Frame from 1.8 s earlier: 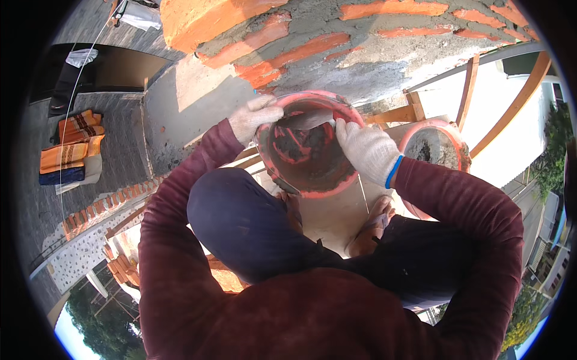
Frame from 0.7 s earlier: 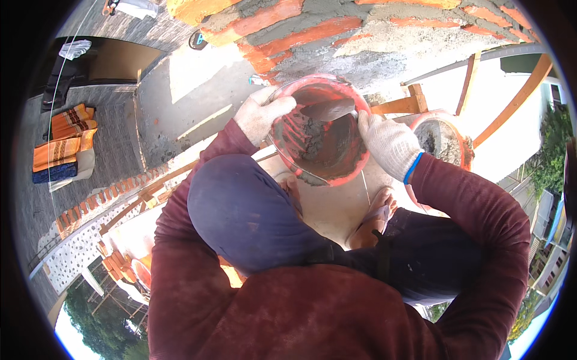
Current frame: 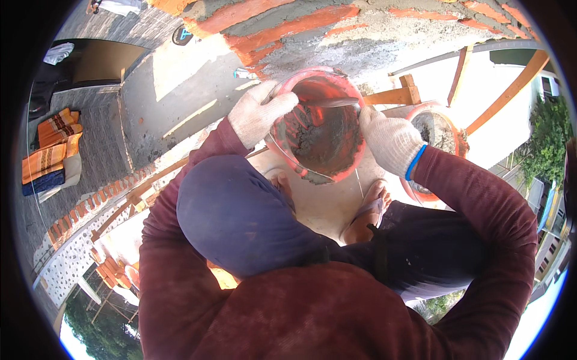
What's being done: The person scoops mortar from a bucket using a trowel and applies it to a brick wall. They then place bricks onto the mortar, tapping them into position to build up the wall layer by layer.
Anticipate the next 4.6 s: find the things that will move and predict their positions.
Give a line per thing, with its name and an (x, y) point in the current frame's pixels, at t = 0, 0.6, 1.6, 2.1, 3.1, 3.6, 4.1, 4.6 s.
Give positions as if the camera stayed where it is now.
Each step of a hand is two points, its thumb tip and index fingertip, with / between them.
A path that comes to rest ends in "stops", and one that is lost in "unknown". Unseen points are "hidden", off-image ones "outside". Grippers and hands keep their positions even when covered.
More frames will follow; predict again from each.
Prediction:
red plastic bucket with wire handle: (316, 125) (316, 144) (151, 204) (162, 248) stops
steel trowel with wooden handle: (343, 103) (326, 166) (499, 173) (454, 163) (433, 175) (422, 175) (446, 210) (511, 249)
left hand: (292, 98)/(286, 107) (286, 121)/(286, 123) (141, 237)/(147, 229) (140, 248)/(142, 253) (262, 196)/(262, 172) (311, 219)/(301, 203) (253, 324)/(246, 282) (305, 351)/(288, 311)
right hand: (378, 140)/(372, 115) (361, 196)/(358, 190) (503, 229)/(502, 201) (462, 193)/(465, 192) (427, 204)/(436, 206) (416, 215)/(416, 210) (444, 259)/(442, 249) (493, 323)/(491, 301)

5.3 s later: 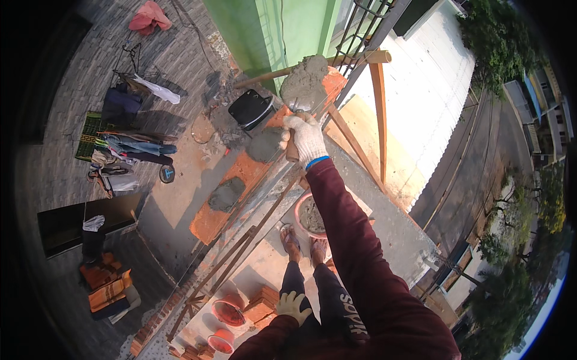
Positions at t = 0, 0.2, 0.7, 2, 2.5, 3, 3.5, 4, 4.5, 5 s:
steel trowel with wooden handle: (301, 101) (329, 96) (318, 104) (368, 123) (360, 98) (333, 129) (313, 149) (345, 210) (327, 227) (326, 226)
left hand: (310, 311)/(303, 296) (313, 310)/(308, 295) (306, 303)/(301, 289) (309, 297)/(305, 288) (309, 297)/(305, 289) (310, 300)/(306, 293) (311, 300)/(308, 293) (311, 301)/(309, 294) (309, 304)/(306, 296) (306, 306)/(304, 297)
right hand: (288, 117)/(289, 118) (325, 90)/(321, 90) (323, 119)/(312, 125) (384, 129)/(384, 143) (367, 109)/(374, 114) (345, 141)/(341, 146) (320, 168)/(314, 171) (360, 223)/(359, 219) (331, 243)/(334, 242) (329, 245)/(332, 242)

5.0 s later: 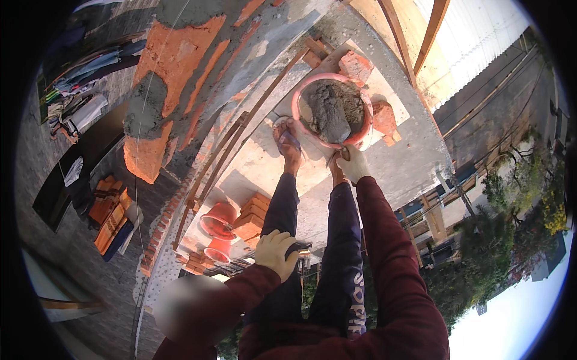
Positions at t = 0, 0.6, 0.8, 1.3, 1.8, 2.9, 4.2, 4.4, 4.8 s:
steel trowel with wooden handle: (337, 127) (395, 123) outside hidden outside outside outside (236, 57) outside
left hand: (295, 254)/(294, 239) (304, 244)/(302, 232) (310, 240)/(307, 228) (316, 243)/(312, 231) (309, 242)/(305, 230) (308, 241)/(305, 229) (303, 241)/(302, 230) (304, 240)/(303, 231) (301, 245)/(299, 236)
right hand: (339, 157)/(343, 152) (447, 170)/(440, 150) (520, 37)/(498, 7) unknown

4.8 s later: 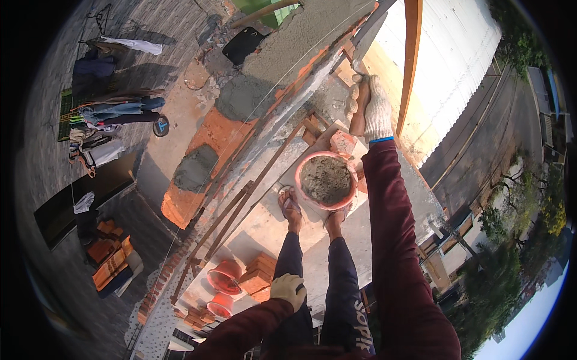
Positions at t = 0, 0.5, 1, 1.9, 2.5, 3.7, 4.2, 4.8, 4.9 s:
steel trowel with wooden handle: (362, 56) (265, 120) (311, 186) (331, 188) (335, 193) (341, 97) (258, 157) (272, 128) (284, 116)
left hand: (304, 289)/(302, 281) (301, 290)/(300, 283) (302, 289)/(301, 282) (301, 291)/(299, 282) (303, 293)/(301, 284) (325, 283)/(320, 276) stops
right hand: (369, 83)/(354, 85) (272, 152)/(266, 150) (315, 222)/(322, 216) (333, 210)/(336, 206) (341, 221)/(342, 215) (373, 152)/(372, 143) (292, 193)/(291, 185) (294, 160)/(307, 151) (307, 144)/(322, 138)

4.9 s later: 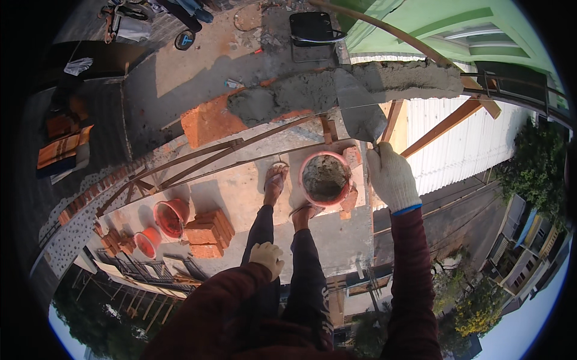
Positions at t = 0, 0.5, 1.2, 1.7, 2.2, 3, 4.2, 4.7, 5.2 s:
steel trowel with wooden handle: (364, 120) (325, 125) (483, 76) (439, 73) (342, 78) (341, 185) (332, 188) (309, 184) (312, 195)
left hand: (281, 263)/(280, 255) (275, 264)/(274, 256) (277, 262)/(276, 255) (281, 264)/(281, 257) (281, 260)/(280, 254) (268, 262)/(267, 254) (262, 262)/(263, 254) (261, 264)/(262, 255) (259, 258)/(260, 251)
right hand: (369, 150)/(377, 153) (335, 154)/(341, 148) (498, 114)/(499, 102) (444, 100)/(446, 97) (354, 120)/(361, 106) (350, 208)/(352, 205) (327, 208)/(330, 209) (305, 204)/(307, 204) (303, 222)/(306, 217)

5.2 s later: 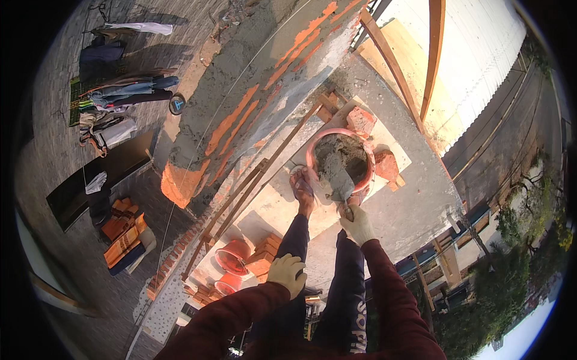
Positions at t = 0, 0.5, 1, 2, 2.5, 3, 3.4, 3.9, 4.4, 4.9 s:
steel trowel with wooden handle: (341, 184) (245, 114) (378, 124) outside (230, 38) outside (315, 72) (347, 158) (349, 149) (365, 148)
left hand: (304, 274)/(304, 266) (315, 268)/(313, 261) (323, 270)/(320, 262) (331, 267)/(329, 258) (330, 268)/(329, 260) (329, 269)/(327, 262) (333, 270)/(331, 262) (325, 275)/(320, 266) (318, 184)/(310, 175) (325, 236)/(323, 227)
right hand: (342, 218)/(346, 210) (258, 167)/(251, 159) (402, 168)/(398, 173) outside (297, 16)/(279, 4) outside (336, 95)/(315, 111) (371, 200)/(377, 192) (364, 152)/(363, 143) (369, 175)/(372, 167)

